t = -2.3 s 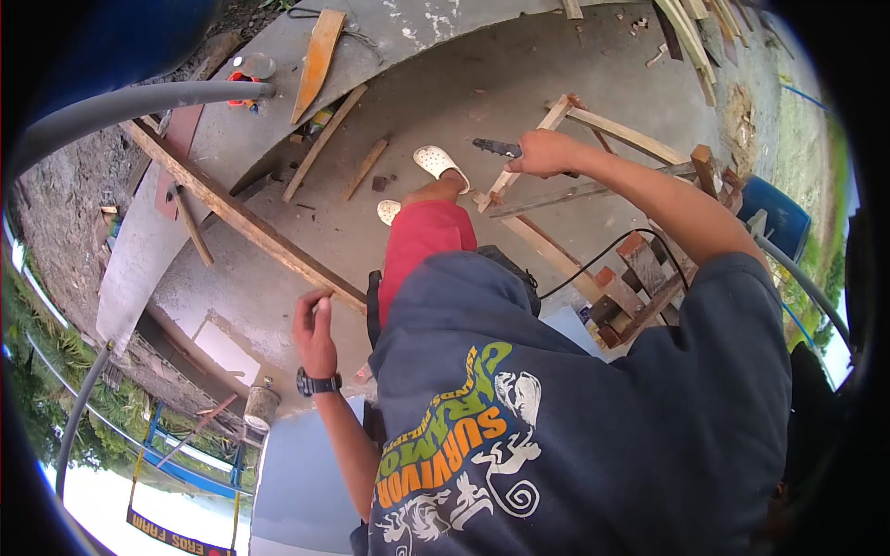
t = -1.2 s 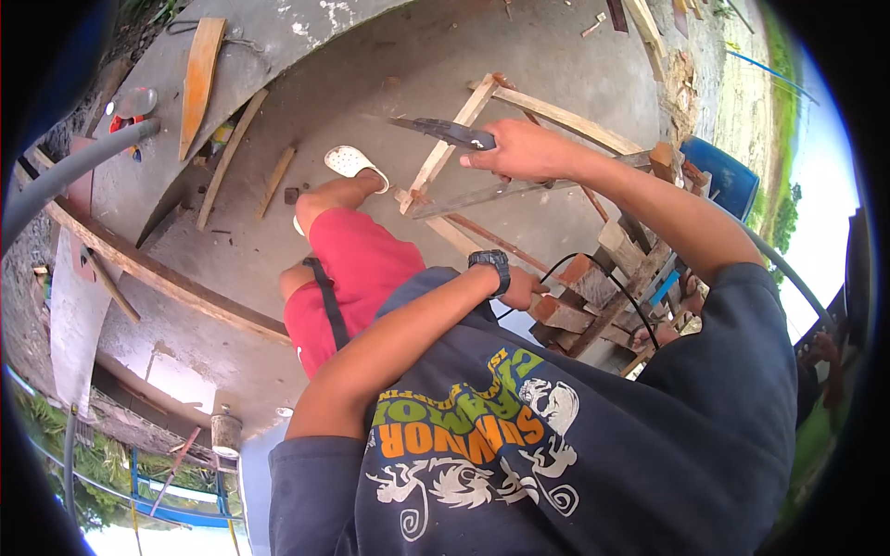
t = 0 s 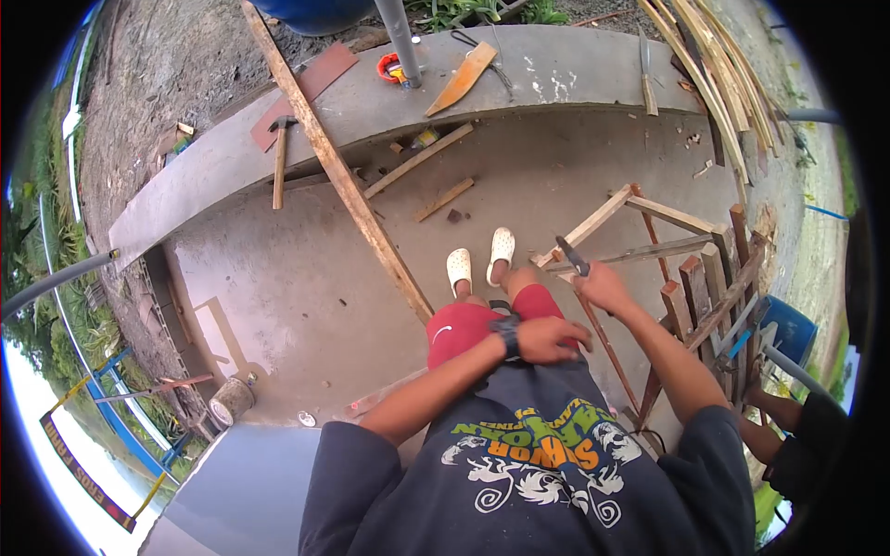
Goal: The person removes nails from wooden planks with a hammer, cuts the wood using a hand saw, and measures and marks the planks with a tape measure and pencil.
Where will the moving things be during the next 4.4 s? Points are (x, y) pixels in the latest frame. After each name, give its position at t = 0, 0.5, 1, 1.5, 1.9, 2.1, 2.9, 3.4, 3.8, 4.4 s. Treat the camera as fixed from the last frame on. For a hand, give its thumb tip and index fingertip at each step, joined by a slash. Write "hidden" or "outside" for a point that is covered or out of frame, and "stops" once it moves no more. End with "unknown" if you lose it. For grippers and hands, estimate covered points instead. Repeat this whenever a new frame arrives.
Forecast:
hand saw with dark handle: (567, 252) (578, 344) (565, 369) (495, 418) (452, 449) (448, 430) (442, 380) (446, 286) (440, 290) (422, 305)
long rough wooden plank: (338, 170) (338, 170) (338, 170) (338, 170) (338, 170) (338, 170) (350, 167) (352, 153) (366, 165) (363, 167)
left hand: (567, 357)/(584, 349) (442, 428)/(443, 423) (398, 444)/(403, 442) (338, 443)/(344, 445) (313, 410)/(311, 406) (337, 344)/(338, 327) (431, 278)/(438, 275) (430, 237)/(436, 221) (456, 245)/(443, 238) (452, 257)/(436, 246)
right hand: (575, 279)/(586, 284) (578, 383)/(582, 379) (558, 410)/(564, 404) (487, 454)/(492, 449) (429, 477)/(432, 475) (423, 449)/(431, 448) (400, 392)/(408, 392) (408, 317)/(421, 323) (404, 325)/(419, 324) (391, 333)/(410, 333)

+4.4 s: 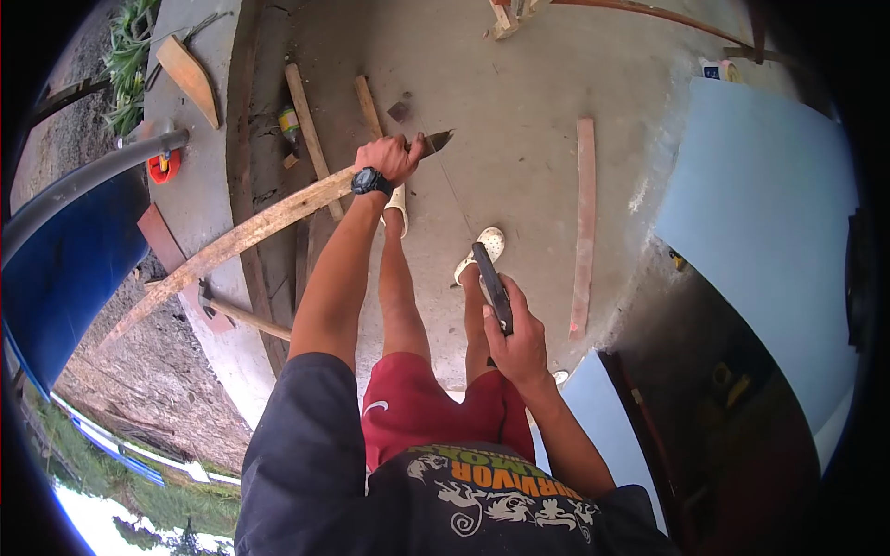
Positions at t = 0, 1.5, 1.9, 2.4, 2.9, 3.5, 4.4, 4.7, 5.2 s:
hand saw with dark handle: (467, 229) (416, 122) (462, 232) (448, 206) (444, 189) (414, 115) (448, 198) (457, 217) (461, 222)
left hand: (422, 137)/(398, 155) (408, 142)/(402, 156) (411, 152)/(403, 168) (414, 156)/(407, 172) (413, 150)/(405, 166) (412, 152)/(404, 167) (409, 148)/(403, 163) stops
right hand: (488, 309)/(506, 274) (441, 196)/(452, 175) (477, 305)/(493, 271) (465, 280)/(477, 249) (465, 271)/(478, 240) (435, 179)/(445, 164) (470, 269)/(483, 237) (480, 287)/(492, 252) (483, 296)/(496, 259)

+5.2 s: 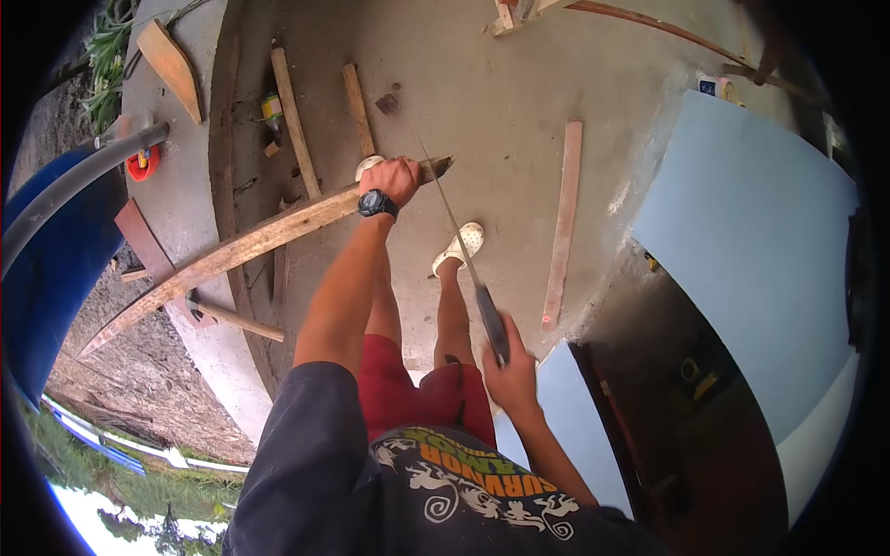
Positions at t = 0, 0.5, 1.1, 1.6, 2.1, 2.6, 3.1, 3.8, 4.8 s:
hand saw with dark handle: (466, 254) (460, 250) (481, 298) (481, 301) (484, 294) (480, 287) (481, 291) (420, 146) (418, 147)
right hand: (484, 328)/(497, 293) (477, 323)/(490, 290) (493, 369)/(505, 337) (493, 376)/(506, 344) (495, 359)/(508, 326) (497, 364)/(508, 331) (496, 362)/(508, 327) (442, 226)/(452, 202) (447, 224)/(454, 202)

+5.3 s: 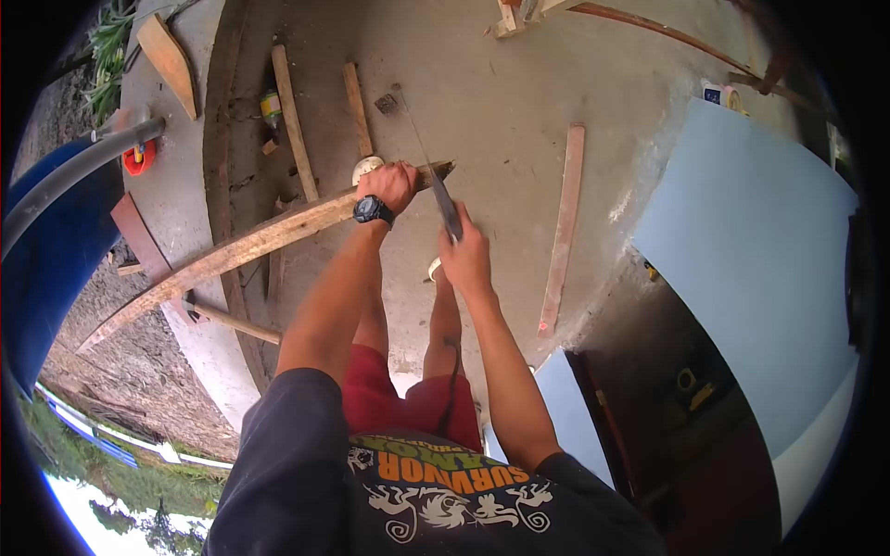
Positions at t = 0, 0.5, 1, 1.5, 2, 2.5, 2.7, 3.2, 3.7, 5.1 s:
hand saw with dark handle: (430, 167) (451, 178) (437, 176) (424, 185) (432, 195) (438, 202) (449, 214) (437, 203) (436, 197) (421, 163)
right hand: (452, 250)/(461, 227) (458, 258)/(469, 232) (456, 251)/(466, 227) (452, 252)/(463, 230) (459, 265)/(467, 242) (463, 275)/(476, 245) (464, 276)/(475, 244) (461, 273)/(471, 247) (457, 264)/(466, 236) (441, 221)/(450, 199)

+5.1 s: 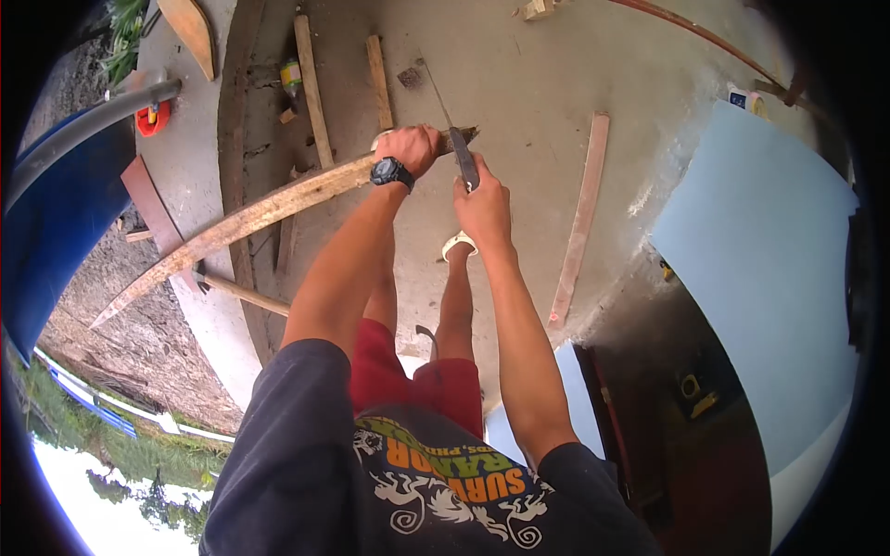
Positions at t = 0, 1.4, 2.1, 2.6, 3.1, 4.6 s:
hand saw with dark handle: (451, 125) (501, 247) (489, 85) outside outside outside
long rough wooden plank: (271, 208) (271, 205) (217, 228) (221, 234) (230, 244) outside
left hand: (430, 132)/(419, 148) (429, 119)/(418, 137) (429, 126)/(423, 136) (442, 146)/(429, 136) (452, 174)/(441, 152) (122, 401)/(94, 373)
right hand: (466, 192)/(476, 171) (520, 338)/(532, 305) (493, 165)/(517, 129) (260, 7)/outside (222, 159)/(212, 127) (588, 183)/(589, 142)

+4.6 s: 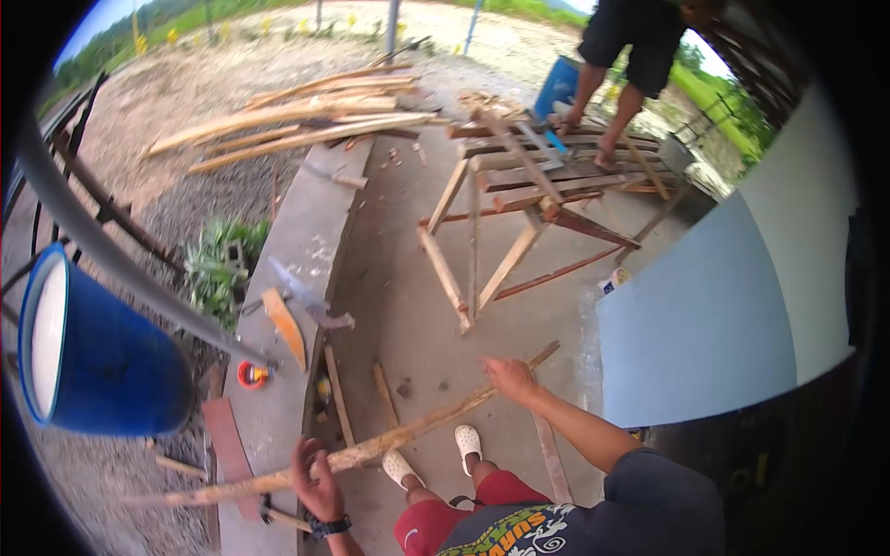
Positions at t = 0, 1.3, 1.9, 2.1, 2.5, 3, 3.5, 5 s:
long rough wooden plank: (348, 457) (348, 457) (348, 457) (348, 457) (348, 457) (348, 457) (268, 519) outside
black and orange tape measure: hidden (745, 59) (709, 88) (671, 152) (516, 426) outside outside outside
left hand: (324, 457)/(306, 440) (762, 214)/(749, 189) (692, 270)/(679, 251) (507, 412)/(495, 397) (397, 467)/(405, 463) (389, 549)/(399, 545) outside outside
right hand: (491, 368)/(488, 361) (696, 26)/(693, 15) (671, 71)/(658, 65) (635, 133)/(617, 130) (515, 428)/(499, 412) (420, 503)/(415, 483) (354, 487)/(329, 473) (278, 553)/(262, 553)

